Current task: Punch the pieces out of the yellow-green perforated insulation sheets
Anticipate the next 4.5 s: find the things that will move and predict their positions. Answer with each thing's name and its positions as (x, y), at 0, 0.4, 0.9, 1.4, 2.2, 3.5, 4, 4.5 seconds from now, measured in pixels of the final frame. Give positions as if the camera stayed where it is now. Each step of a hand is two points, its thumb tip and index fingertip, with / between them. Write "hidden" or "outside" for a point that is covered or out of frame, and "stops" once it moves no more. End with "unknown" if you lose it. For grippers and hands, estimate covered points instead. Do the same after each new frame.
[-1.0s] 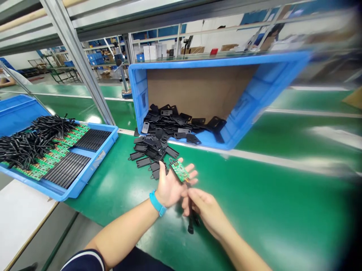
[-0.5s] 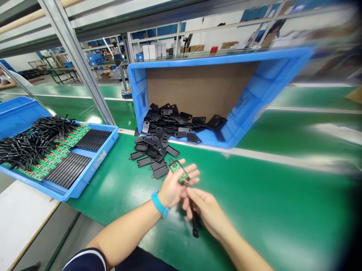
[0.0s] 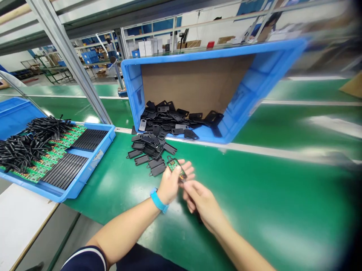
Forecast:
small green circuit board with black cables: (176, 169) (178, 171) (166, 161) (181, 163) hidden hidden hidden hidden
black plastic casing base with loop: (175, 167) (177, 170) (165, 160) (181, 162) (192, 173) hidden hidden hidden
black plastic casing cover: hidden hidden hidden (191, 167) (194, 174) hidden hidden hidden
strip of five green circuit boards with black cables: hidden hidden hidden hidden hidden (44, 151) (42, 131) (194, 170)
left hand: (181, 165)/(183, 162) (182, 168)/(185, 164) (167, 157)/(167, 156) (178, 163)/(181, 164) (195, 181)/(194, 170) (60, 147)/(58, 145) (22, 135)/(23, 138) (175, 159)/(173, 165)
right hand: (184, 182)/(183, 190) (186, 184)/(185, 193) (187, 154)/(185, 156) (199, 161)/(193, 158) (200, 171)/(207, 172) unknown

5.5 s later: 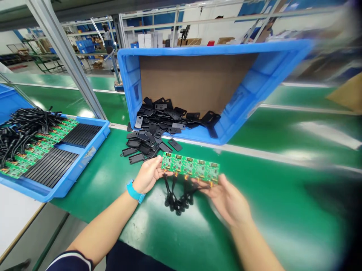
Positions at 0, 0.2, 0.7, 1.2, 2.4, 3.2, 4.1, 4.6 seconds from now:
strip of five green circuit boards with black cables: (190, 167) (190, 167) (190, 168) (191, 170) (184, 166) (181, 165) (191, 174) (187, 174)
left hand: (164, 156)/(169, 160) (163, 156)/(167, 161) (165, 159)/(171, 165) (167, 161)/(169, 166) (178, 173)/(186, 169) (178, 175)/(186, 171) (183, 179)/(189, 171) (180, 177)/(186, 171)
right hand: (219, 173)/(203, 175) (217, 173)/(202, 175) (213, 172)/(202, 176) (214, 173)/(204, 174) (171, 171)/(167, 167) (171, 171)/(167, 172) (200, 175)/(202, 170) (199, 172)/(198, 168)

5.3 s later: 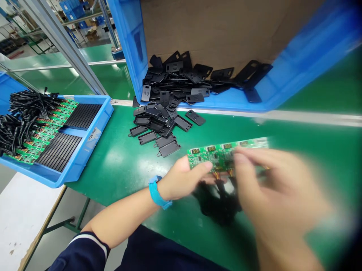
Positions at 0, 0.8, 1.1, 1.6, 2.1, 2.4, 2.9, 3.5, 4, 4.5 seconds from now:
strip of five green circuit boards with black cables: (226, 157) (208, 150) (209, 149) (207, 153) (208, 155) (212, 153) (216, 155) (215, 157) (216, 157) (219, 160)
left hand: (214, 162)/(224, 156) (207, 161)/(214, 147) (208, 163)/(214, 146) (206, 164)/(209, 144) (208, 164)/(205, 144) (211, 166)/(209, 143) (212, 170)/(211, 144) (214, 170)/(214, 143) (210, 167)/(207, 143) (214, 172)/(216, 146)
right hand: (233, 157)/(230, 150) (198, 158)/(194, 158) (198, 158)/(194, 158) (199, 156)/(198, 162) (215, 149)/(214, 155) (211, 154)/(212, 153) (219, 156)/(214, 157) (215, 157)/(215, 162) (235, 150)/(232, 155) (232, 153)/(226, 153)

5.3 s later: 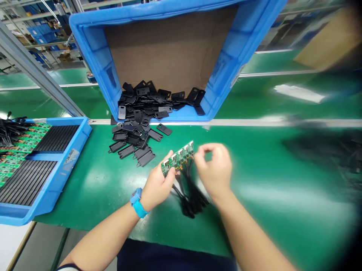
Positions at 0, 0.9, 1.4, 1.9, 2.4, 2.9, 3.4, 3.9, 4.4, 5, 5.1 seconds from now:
strip of five green circuit boards with black cables: (178, 159) (179, 161) (179, 161) (182, 163) (184, 164) (178, 159) (179, 161) (174, 164) (179, 162) stops
left hand: (173, 168)/(170, 151) (175, 170)/(173, 152) (175, 170)/(174, 152) (176, 172)/(175, 153) (177, 176)/(179, 155) (173, 167)/(171, 153) (168, 163)/(170, 159) stops
right hand: (200, 150)/(199, 153) (192, 149)/(191, 151) (192, 150)/(190, 151) (195, 149)/(194, 150) (198, 150)/(198, 152) (205, 151)/(205, 155) (203, 123)/(212, 128) (176, 154)/(173, 154) (196, 129)/(197, 133) (208, 139)/(205, 137) (198, 151)/(195, 149)

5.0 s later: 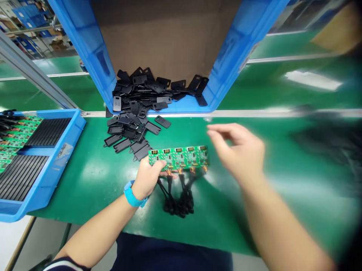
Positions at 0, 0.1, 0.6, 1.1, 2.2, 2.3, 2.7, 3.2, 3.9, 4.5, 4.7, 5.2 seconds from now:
right hand: (210, 131)/(206, 129) (198, 145)/(195, 143) (180, 152)/(181, 149) (225, 142)/(216, 143) (193, 152)/(191, 151) (193, 152)/(192, 151) (195, 151)/(192, 145) (197, 153)/(189, 149) (197, 151)/(192, 151) (194, 153)/(192, 152) (195, 150)/(194, 153) (214, 145)/(214, 148)

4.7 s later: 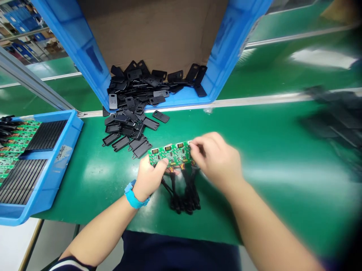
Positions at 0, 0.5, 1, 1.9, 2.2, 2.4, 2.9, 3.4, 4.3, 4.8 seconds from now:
strip of five green circuit boards with black cables: (179, 154) (179, 156) (176, 154) (173, 149) (172, 149) (172, 148) (176, 151) (177, 154) stops
right hand: (193, 143)/(193, 146) (213, 136)/(213, 139) (203, 139)/(199, 140) (217, 133)/(217, 130) (206, 152)/(207, 145) (202, 150)/(204, 149) (211, 142)/(216, 141) (206, 141)/(202, 141) (208, 141)/(205, 137) (209, 137)/(209, 140)

